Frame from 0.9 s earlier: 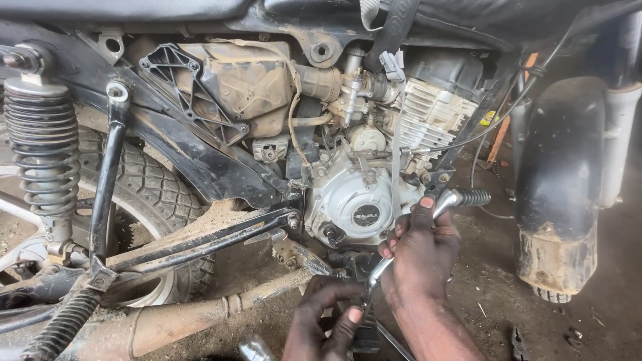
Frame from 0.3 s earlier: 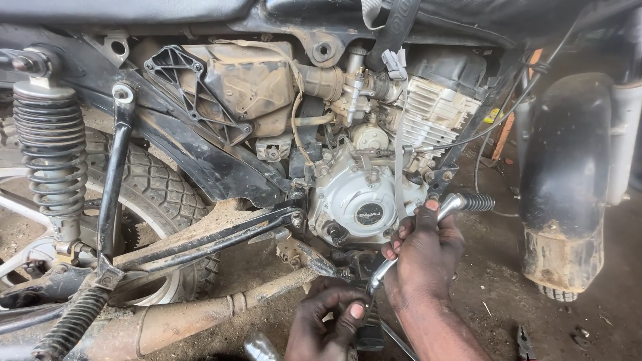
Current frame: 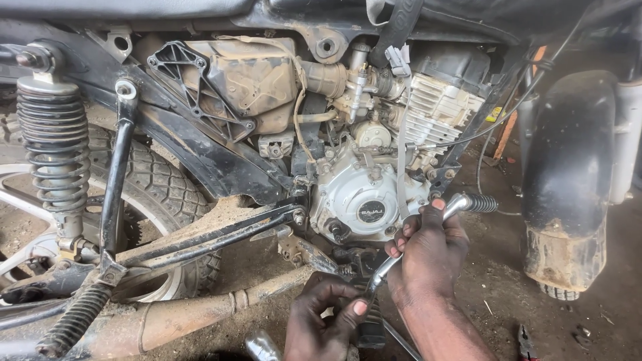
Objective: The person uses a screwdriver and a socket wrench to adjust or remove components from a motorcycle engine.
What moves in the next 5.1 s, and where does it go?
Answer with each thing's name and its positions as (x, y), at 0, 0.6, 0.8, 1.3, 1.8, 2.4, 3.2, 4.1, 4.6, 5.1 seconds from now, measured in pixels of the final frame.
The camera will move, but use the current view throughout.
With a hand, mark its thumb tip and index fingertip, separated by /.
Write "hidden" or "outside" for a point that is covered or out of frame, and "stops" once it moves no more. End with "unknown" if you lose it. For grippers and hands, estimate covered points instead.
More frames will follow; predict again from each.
chrome kick-start lever with rubber grip: (423, 234) (413, 239) (409, 238) (395, 238) (376, 228) (355, 229) (293, 308) (325, 356) outside outside
left hand: (363, 300)/(360, 300) (367, 308)/(357, 302) (347, 298)/(363, 306) (355, 310)/(337, 296) (335, 301)/(323, 295) (306, 280)/(309, 298) (289, 236)/(277, 212) (297, 227)/(275, 222) (305, 227)/(282, 221) (301, 224)/(280, 217)
right hand: (436, 203)/(426, 211) (428, 201)/(417, 214) (421, 203)/(410, 216) (407, 195)/(396, 208) (383, 196)/(369, 199) (361, 207)/(352, 209) (276, 314)/(272, 330) outside unknown

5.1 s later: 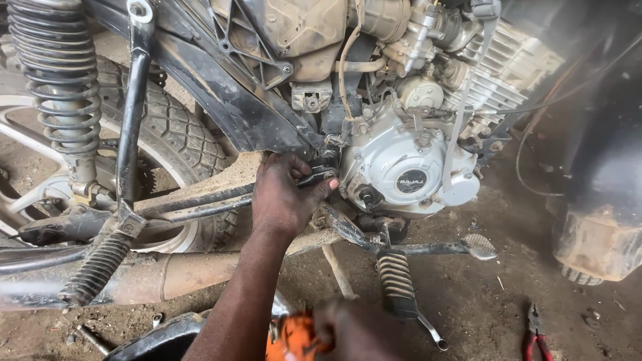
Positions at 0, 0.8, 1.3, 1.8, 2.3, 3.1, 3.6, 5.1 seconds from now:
orange rag: (297, 339) (347, 259) (347, 266) (348, 262) (350, 263) (335, 299) (347, 264) (335, 272)
right hand: (323, 342)/(328, 338) (389, 219)/(368, 203) (386, 244)/(374, 210) (389, 241)/(378, 198) (388, 251)/(382, 212) (336, 293)/(341, 272) (387, 229)/(377, 210) (364, 245)/(357, 220)

